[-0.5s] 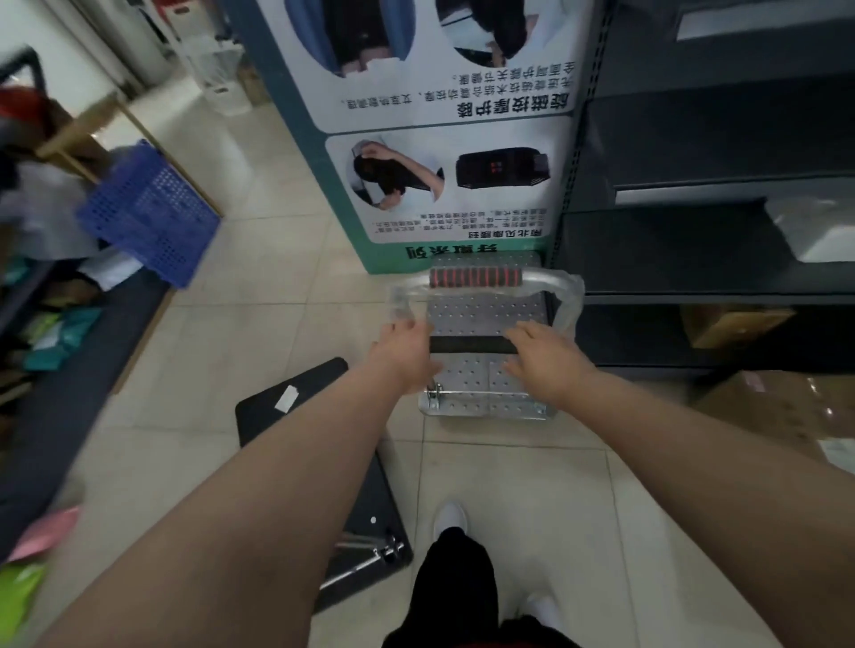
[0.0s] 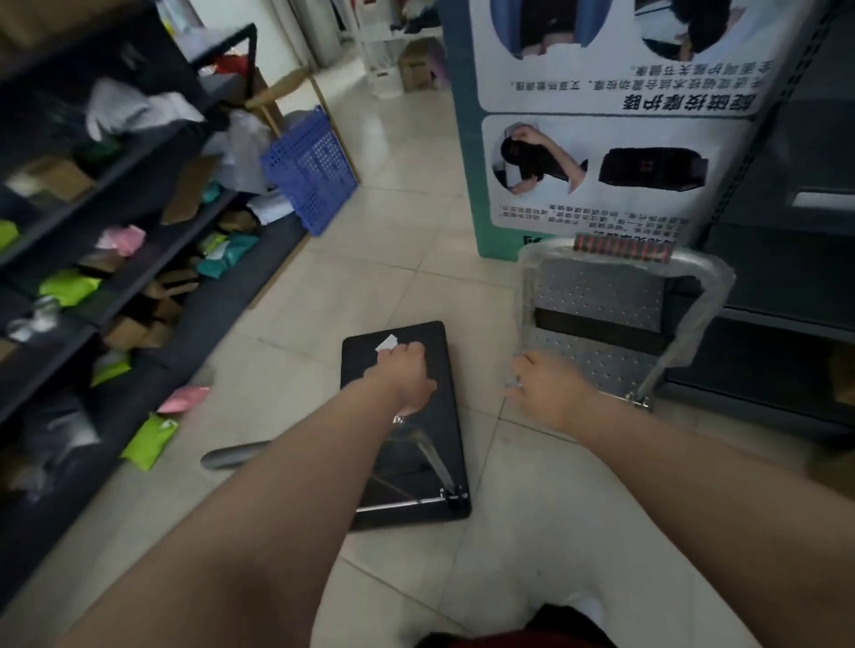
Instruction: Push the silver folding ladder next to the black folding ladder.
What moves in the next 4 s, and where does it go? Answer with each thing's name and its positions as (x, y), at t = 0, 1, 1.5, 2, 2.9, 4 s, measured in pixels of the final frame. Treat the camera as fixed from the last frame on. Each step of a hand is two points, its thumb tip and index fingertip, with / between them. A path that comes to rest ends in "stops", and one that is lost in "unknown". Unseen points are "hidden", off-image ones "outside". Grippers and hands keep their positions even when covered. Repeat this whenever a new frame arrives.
black folding platform cart: (407, 430) (388, 422) (396, 390) (415, 354) (456, 315) (459, 298)
left hand: (433, 380)/(414, 350) (258, 459)/(261, 438) (275, 399)/(277, 378) (287, 326)/(304, 309) (365, 248)/(369, 241) (384, 227)/(395, 210)
right hand: (508, 386)/(517, 371) (336, 433)/(347, 422) (349, 374)/(360, 366) (360, 317)/(370, 313) (418, 247)/(427, 244) (431, 225)/(452, 217)

